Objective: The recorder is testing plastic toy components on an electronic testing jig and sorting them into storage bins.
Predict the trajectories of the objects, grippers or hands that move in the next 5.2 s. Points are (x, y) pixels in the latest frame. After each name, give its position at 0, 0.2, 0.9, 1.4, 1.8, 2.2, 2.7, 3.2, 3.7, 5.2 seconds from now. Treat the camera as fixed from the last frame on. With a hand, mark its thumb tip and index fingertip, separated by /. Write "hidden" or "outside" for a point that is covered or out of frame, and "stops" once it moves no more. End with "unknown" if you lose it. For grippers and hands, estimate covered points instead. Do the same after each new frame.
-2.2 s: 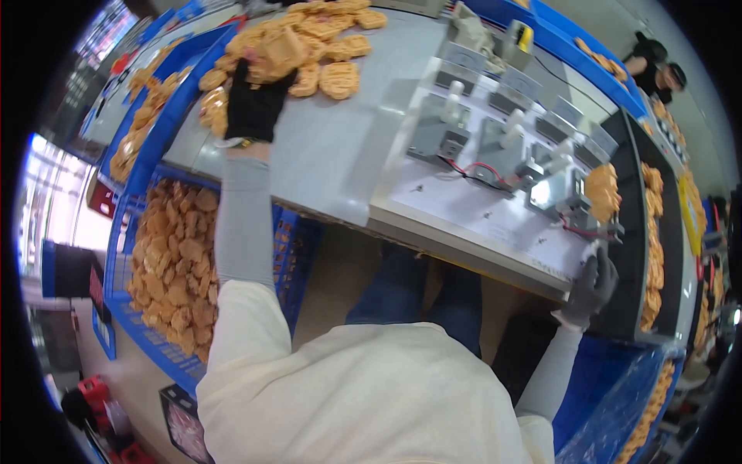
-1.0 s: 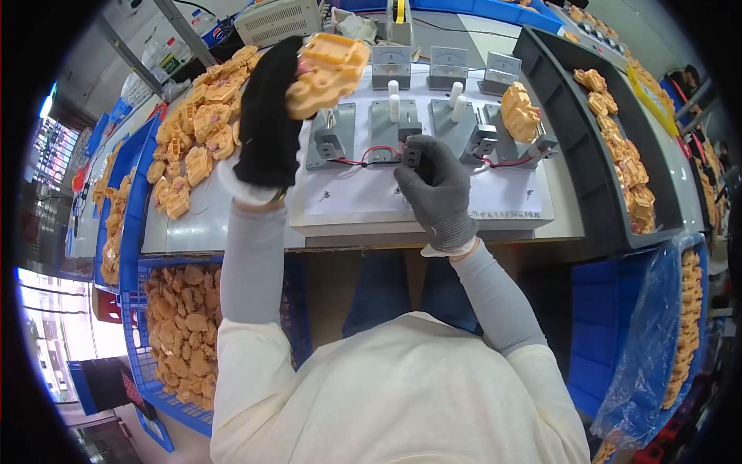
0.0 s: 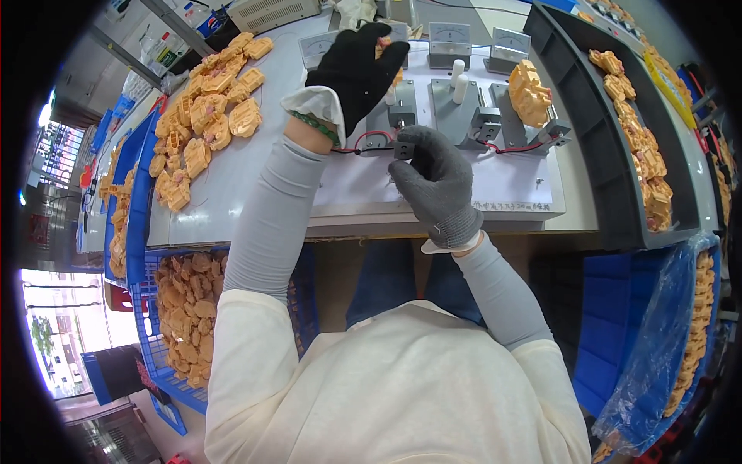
orange plastic toy gearbox: (388, 64) (389, 65) (390, 85) stops
orange plastic toy gearbox: (245, 117) (245, 117) (245, 117) (245, 117) (262, 113) (266, 161) (274, 157) (243, 164) (219, 186) (572, 199)
left hand: (394, 58)/(392, 34) (405, 88)/(415, 59) (259, 171)/(238, 146) (253, 133)/(238, 119) (277, 125)/(267, 102) (274, 184)/(255, 150) (294, 172)/(266, 143) (221, 181)/(240, 156) (208, 199)/(218, 182) (562, 221)/(565, 176)
right hand: (398, 167)/(401, 136) (399, 168)/(403, 135) (398, 175)/(400, 159) (414, 186)/(410, 175) (423, 184)/(414, 176) (428, 185)/(418, 176) (423, 183)/(416, 175) (418, 187)/(412, 178) (392, 194)/(392, 186) (546, 100)/(546, 70)

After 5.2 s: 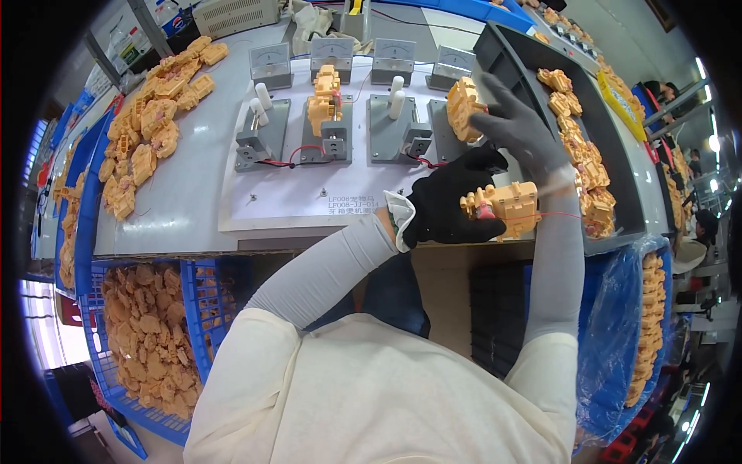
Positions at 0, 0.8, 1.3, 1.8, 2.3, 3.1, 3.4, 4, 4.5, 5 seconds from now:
orange plastic toy gearbox: (503, 209) (502, 188) (348, 66) (272, 35) (288, 20) (209, 47) (228, 50) (471, 82) (461, 93) (461, 127)
left hand: (492, 231)/(496, 187) (502, 224)/(496, 177) (344, 82)/(310, 31) (178, 30)/(212, 4) (209, 15)/outside (149, 70)/(177, 42) (163, 66)/(198, 42) (489, 73)/(480, 56) (486, 109)/(473, 100) (490, 90)/(484, 67)
right hand: (481, 114)/(485, 85) (604, 168)/(608, 154) (386, 224)/(370, 197) (333, 220)/(321, 188) (345, 217)/(333, 185) (318, 217)/(312, 183) (344, 218)/(339, 179) (473, 159)/(485, 156) (474, 161)/(485, 160) (492, 164)/(511, 150)

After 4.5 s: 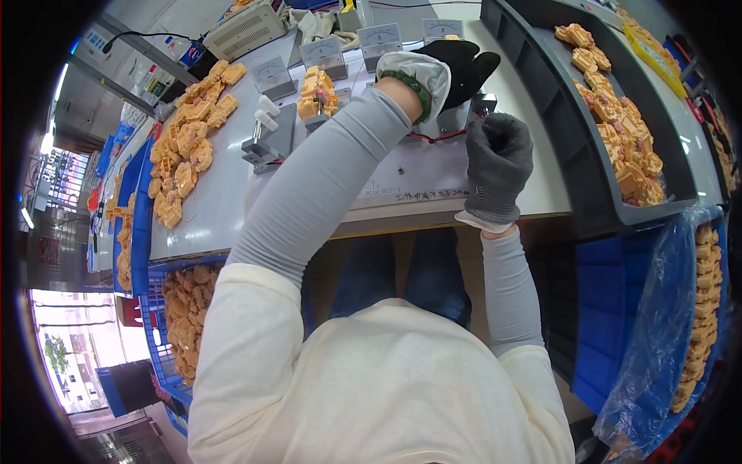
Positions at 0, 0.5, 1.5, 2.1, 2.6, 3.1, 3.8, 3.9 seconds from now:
orange plastic toy gearbox: (454, 58) (440, 69) stops
orange plastic toy gearbox: (168, 208) (168, 208) (168, 208) (168, 208) (209, 194) (196, 194) (199, 195) (207, 195)
orange plastic toy gearbox: (185, 177) (185, 177) (185, 177) (185, 177) (229, 155) (240, 149) (231, 153) (231, 153)
orange plastic toy gearbox: (201, 154) (201, 154) (201, 154) (201, 154) (249, 125) (248, 116) (236, 122) (236, 122)
orange plastic toy gearbox: hidden hidden (176, 197) (171, 192) (207, 174) (222, 165) (205, 173) (205, 173)
left hand: (483, 68)/(471, 62) (463, 41)/(454, 20) (157, 176)/(149, 178) (167, 158)/(160, 154) (186, 153)/(179, 152) (194, 154)/(186, 148) (224, 193)/(214, 184) (229, 203)/(218, 193)
right hand: (474, 126)/(486, 123) (504, 128)/(525, 109) unknown

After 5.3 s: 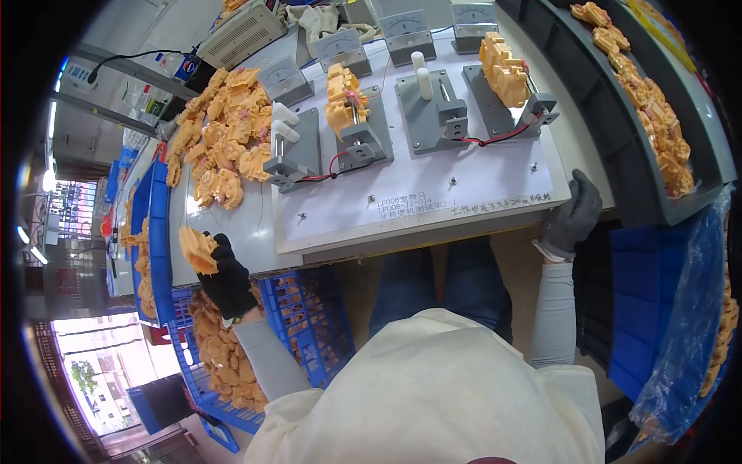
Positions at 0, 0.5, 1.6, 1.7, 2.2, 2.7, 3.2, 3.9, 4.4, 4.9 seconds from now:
orange plastic toy gearbox: (344, 100) (344, 100) (344, 100) (344, 100) (342, 2) hidden hidden hidden hidden hidden
orange plastic toy gearbox: (198, 249) (201, 236) (391, 214) (400, 211) (392, 216) (262, 194) (252, 131) (342, 75) (350, 96) (350, 96)
left hand: (200, 257)/(206, 236) (190, 261)/(207, 224) (386, 237)/(372, 186) (393, 236)/(382, 193) (383, 234)/(369, 188) (239, 213)/(242, 169) (220, 131)/(230, 101) (364, 104)/(371, 77) (248, 145)/(234, 131) (286, 181)/(271, 163)
right hand: (575, 183)/(578, 171) (574, 181)/(574, 170) (422, 161)/(418, 137) (451, 120)/(447, 95) (341, 18)/outside (683, 137)/(684, 123) (372, 163)/(364, 136) (365, 165)/(366, 153) (396, 189)/(389, 174) (386, 181)/(393, 166)

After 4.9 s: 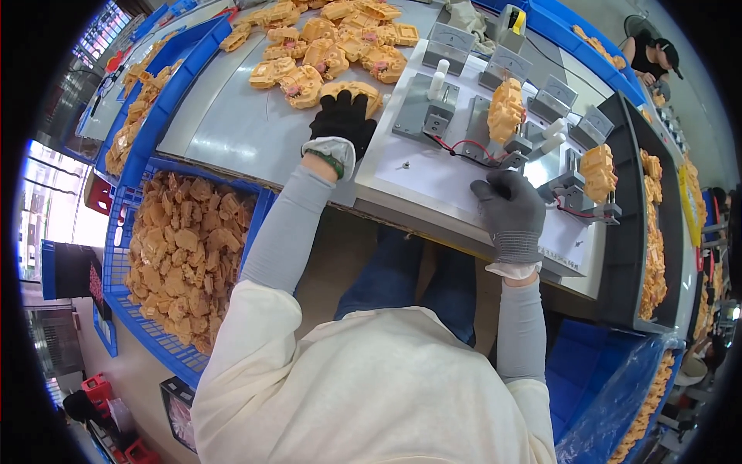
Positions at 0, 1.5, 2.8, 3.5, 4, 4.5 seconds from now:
orange plastic toy gearbox: (351, 97) (363, 154) (478, 149) (477, 191) (404, 197) (392, 188)
left hand: (366, 123)/(362, 97) (328, 163)/(361, 144) (462, 167)/(469, 130) (440, 181)/(489, 152) (373, 215)/(431, 201) (382, 198)/(385, 174)
right hand: (482, 187)/(493, 179) (504, 195)/(508, 185) (497, 200)/(502, 194) (497, 200)/(501, 194) (496, 227)/(504, 220) (577, 243)/(586, 235)

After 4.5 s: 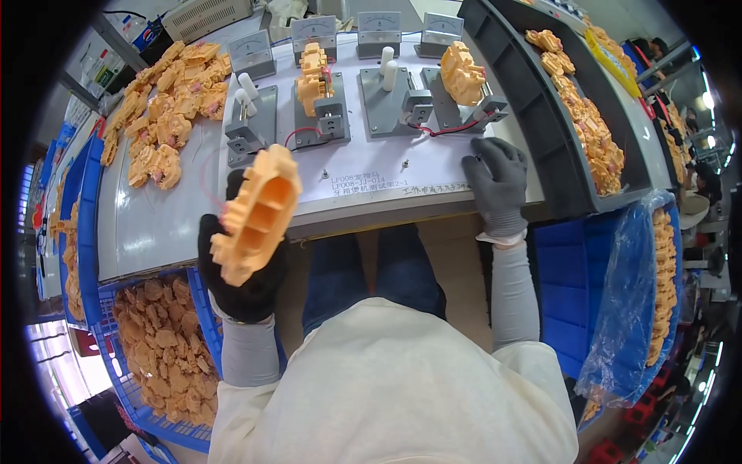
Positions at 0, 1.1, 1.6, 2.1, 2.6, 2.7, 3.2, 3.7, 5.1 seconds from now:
orange plastic toy gearbox: (256, 215) (188, 195) (203, 200) (200, 200) (174, 217) (169, 245) (502, 179) (479, 181) (509, 173)
left hand: (248, 230)/(235, 211) (198, 212)/(171, 194) (193, 212)/(185, 200) (188, 214)/(183, 202) (173, 232)/(172, 216) (163, 239)/(167, 230) (483, 196)/(503, 154) (467, 201)/(483, 150) (491, 187)/(504, 143)
right hand: (481, 158)/(488, 145) (482, 161)/(487, 146) (497, 164)/(495, 151) (496, 164)/(494, 151) (494, 164)/(493, 151) (493, 162)/(492, 150) (525, 158)/(521, 140) (482, 161)/(482, 145) (579, 38)/(588, 15)

